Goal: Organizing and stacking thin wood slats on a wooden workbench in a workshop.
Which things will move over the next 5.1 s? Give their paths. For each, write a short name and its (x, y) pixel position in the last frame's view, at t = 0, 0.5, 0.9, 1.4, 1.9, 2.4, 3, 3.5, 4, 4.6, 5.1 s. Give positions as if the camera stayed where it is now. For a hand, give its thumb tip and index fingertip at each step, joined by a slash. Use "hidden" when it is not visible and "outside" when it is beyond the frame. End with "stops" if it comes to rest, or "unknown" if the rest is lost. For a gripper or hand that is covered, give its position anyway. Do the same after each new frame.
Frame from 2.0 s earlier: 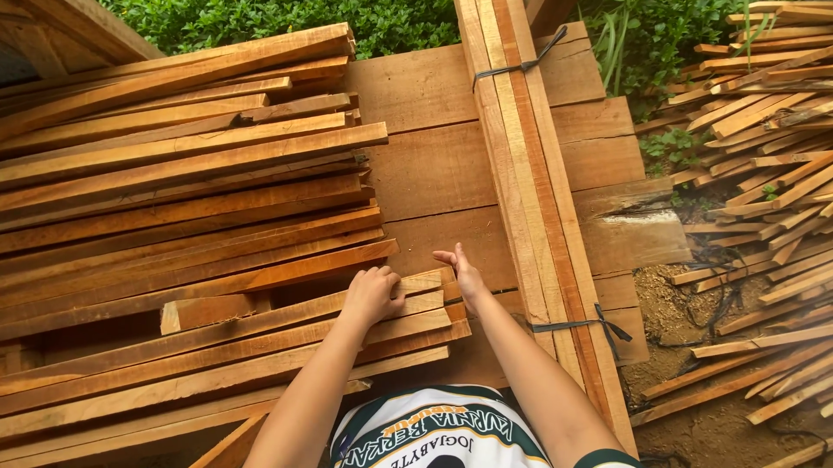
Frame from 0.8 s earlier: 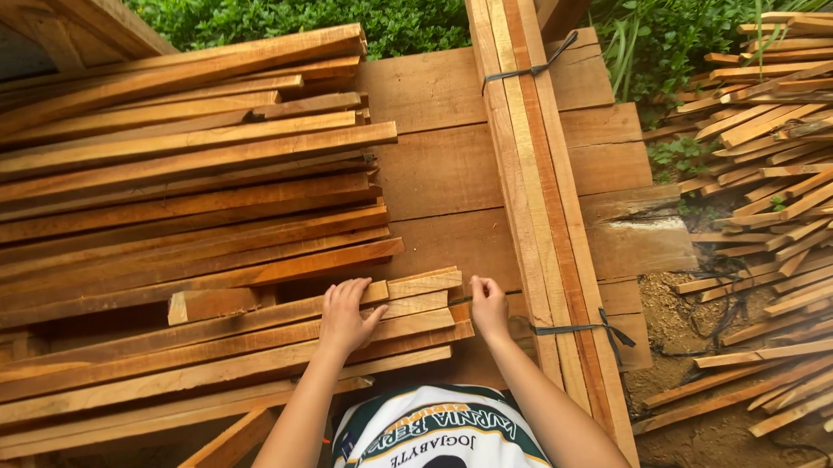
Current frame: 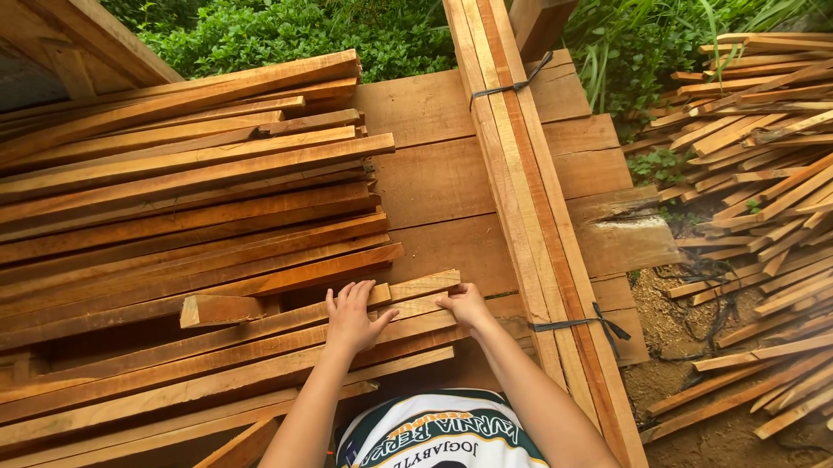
orange-brown wood slat: (215, 339) (215, 339) (215, 339) (215, 339) (215, 339) (215, 339) (206, 341) (204, 343) (221, 337) (247, 319) (244, 326)
left hand: (394, 312)/(373, 282) (397, 312)/(378, 282) (398, 315)/(381, 285) (415, 338)/(409, 302) (415, 334)/(412, 315) (437, 330)/(434, 313) (374, 315)/(356, 288) (356, 314)/(339, 288) (378, 306)/(376, 289) (432, 289)/(428, 273) (395, 315)/(384, 297)
right hand: (435, 301)/(452, 290) (457, 295)/(472, 285) (463, 250)/(438, 262) (466, 252)/(447, 257) (456, 275)/(446, 268) (459, 278)/(449, 270) (456, 279)/(452, 275) (462, 274)/(457, 272) (454, 268)/(438, 268) (461, 257)/(437, 264) (453, 259)/(437, 268)

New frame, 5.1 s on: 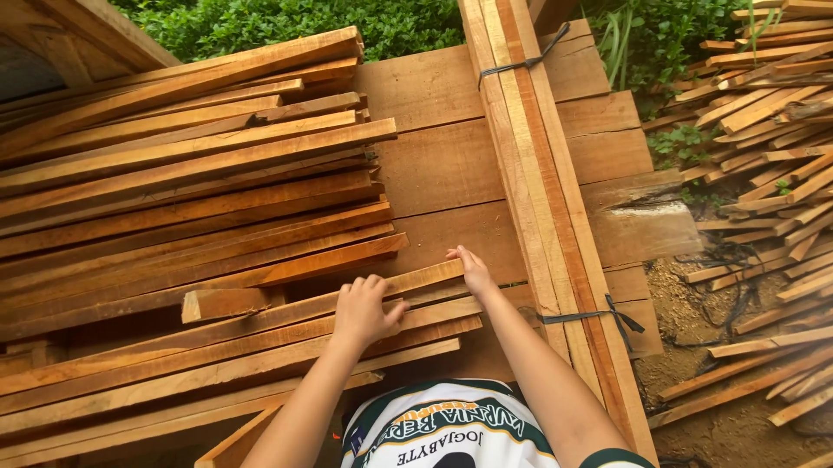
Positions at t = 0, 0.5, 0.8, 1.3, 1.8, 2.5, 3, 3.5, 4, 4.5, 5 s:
reddish-tan wood slat: (234, 347) (238, 343) (253, 340) (252, 341) (237, 329) stops
pale wood slat with dark stains: (228, 369) (228, 369) (228, 369) (228, 369) (225, 368) (253, 357) (246, 358) (224, 349) stops
left hand: (401, 308)/(389, 289) (425, 310)/(417, 294) (457, 298)/(451, 282) (460, 291)/(457, 277) (378, 338)/(377, 318) (464, 312)/(464, 293) (461, 314)/(463, 295) (423, 295)/(422, 285) (265, 336)/(269, 329) (172, 395)/(158, 335) (168, 393)/(140, 336)
right hand: (459, 249)/(444, 258) (467, 247)/(447, 256) (464, 246)/(442, 246) (465, 256)/(448, 248) (465, 254)/(451, 251) (465, 252)/(451, 246) (463, 256)/(447, 249) (465, 248)/(448, 240) (341, 308)/(341, 294) (252, 360)/(267, 319) (237, 352)/(246, 327)

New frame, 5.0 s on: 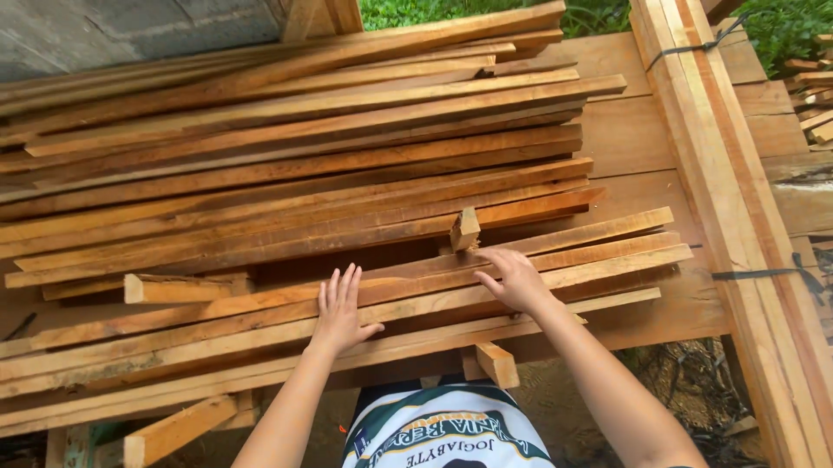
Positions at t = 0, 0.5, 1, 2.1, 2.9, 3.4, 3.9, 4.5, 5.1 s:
light tan wood slat: (293, 373) (293, 373) (293, 373) (336, 357) (341, 349) (346, 345) (353, 345) (360, 345) (359, 338)
pale cream wood slat: (345, 351) (345, 351) (345, 351) (367, 341) (371, 333) (376, 330) (377, 331) (384, 331) (382, 326)
left hand: (380, 328)/(358, 269) (330, 337)/(313, 285) (334, 333)/(325, 292) (312, 379)/(307, 346) (303, 369)/(298, 348) (308, 372)/(309, 346) (324, 367)/(324, 342) (300, 370)/(301, 344) (317, 356)/(316, 341)
right hand: (478, 275)/(478, 254) (358, 341)/(353, 281) (359, 327)/(354, 279) (395, 362)/(385, 330) (390, 353)/(386, 327) (385, 349)/(375, 333) (399, 343)/(393, 331) (413, 343)/(398, 320) (418, 337)/(409, 319)

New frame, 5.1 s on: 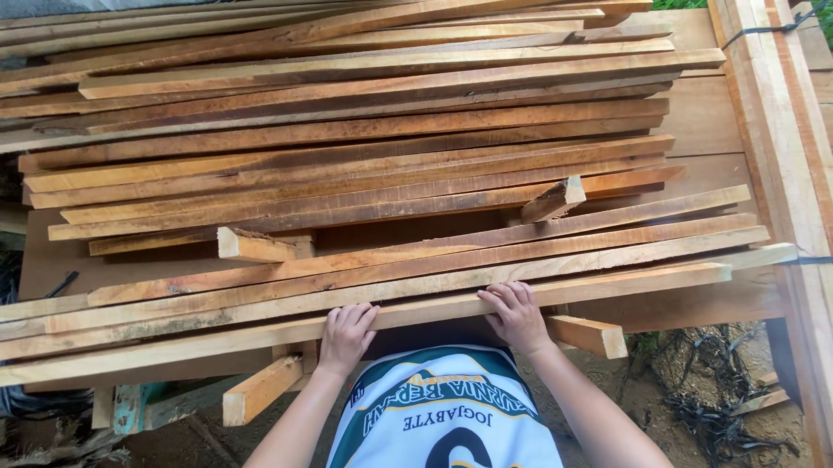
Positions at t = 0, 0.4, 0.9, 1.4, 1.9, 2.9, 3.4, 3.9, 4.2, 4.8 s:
light tan wood slat: (391, 315) (395, 315) (393, 314) (393, 317) (396, 318) (409, 311) (390, 299) (390, 299) (477, 274) (475, 294)
left hand: (377, 324)/(378, 309) (378, 327)/(384, 304) (371, 328)/(372, 303) (351, 338)/(352, 312) (348, 339)/(344, 314) (397, 324)/(400, 309) (451, 316)/(445, 274) (564, 263)/(556, 238) (668, 268)/(647, 206) (635, 279)/(646, 224)
right hand: (483, 311)/(479, 291) (464, 313)/(462, 296) (483, 310)/(479, 292) (468, 314)/(463, 291) (466, 314)/(460, 292) (491, 307)/(490, 286) (525, 273)/(523, 238) (681, 256)/(697, 238) (769, 242)/(767, 244) (753, 244)/(740, 250)

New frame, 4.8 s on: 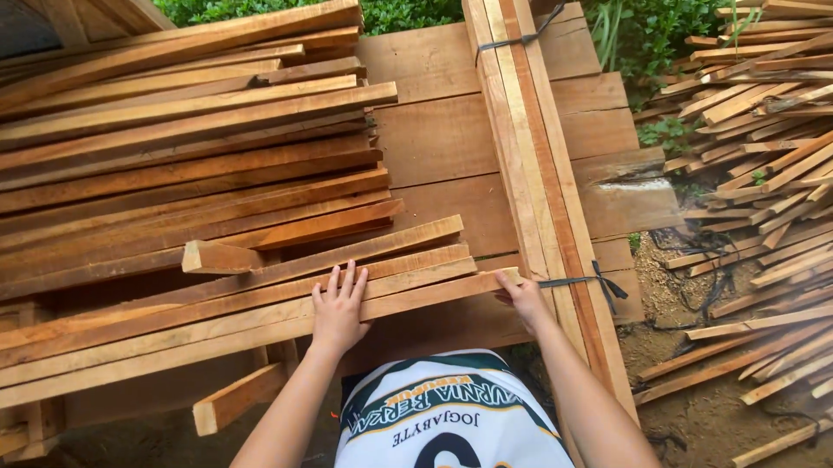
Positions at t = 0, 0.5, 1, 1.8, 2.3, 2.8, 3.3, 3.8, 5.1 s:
light tan wood slat: (247, 339) (254, 340) (263, 337) (243, 342) (230, 347) stops
left hand: (365, 324)/(364, 270) (375, 326)/(366, 272) (375, 325)/(370, 274) (373, 326)/(369, 274) (371, 325)/(372, 273) (372, 331)/(371, 277) (371, 325)/(369, 271) (343, 325)/(342, 295) (134, 391)/(107, 336)
right hand: (498, 275)/(497, 279) (494, 273)/(484, 260) (534, 260)/(497, 258) (478, 244)/(477, 243) (507, 233)/(478, 237) (500, 212)/(483, 211) (468, 215)/(463, 217) (332, 285)/(335, 268) (140, 391)/(134, 328)

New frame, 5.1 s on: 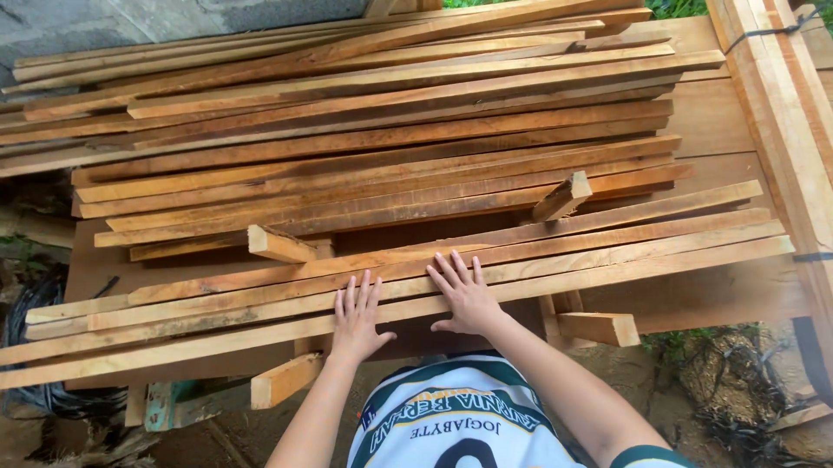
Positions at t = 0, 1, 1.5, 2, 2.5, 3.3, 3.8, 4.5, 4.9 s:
orange-brown wood slat: (436, 250) (436, 250) (436, 250) (436, 250) (437, 272) (412, 282) (407, 271) (389, 269) (375, 279)
reddish-tan wood slat: (416, 269) (416, 269) (416, 269) (416, 269) (413, 294) (387, 302) (381, 290) (371, 286) (346, 299)
pale wood slat with dark stains: (404, 289) (404, 289) (404, 289) (404, 289) (402, 315) (376, 323) (370, 309) (365, 305) (339, 317)
light tan wood slat: (397, 311) (397, 311) (397, 311) (397, 311) (397, 335) (371, 344) (365, 330) (353, 325) (327, 338)
left hand: (392, 338)/(378, 279) (376, 325)/(383, 281) (398, 326)/(378, 269) (391, 322)/(376, 274) (365, 307)/(381, 308) (382, 313)/(394, 310) (388, 311)/(399, 308) (253, 354)/(262, 358) (208, 329)/(243, 326)
right hand: (434, 330)/(429, 268) (451, 306)/(428, 270) (428, 321)/(429, 258) (423, 319)/(421, 255) (395, 286)/(429, 268) (410, 285)/(426, 264) (402, 271)/(413, 247) (256, 323)/(247, 288) (218, 302)/(265, 291)

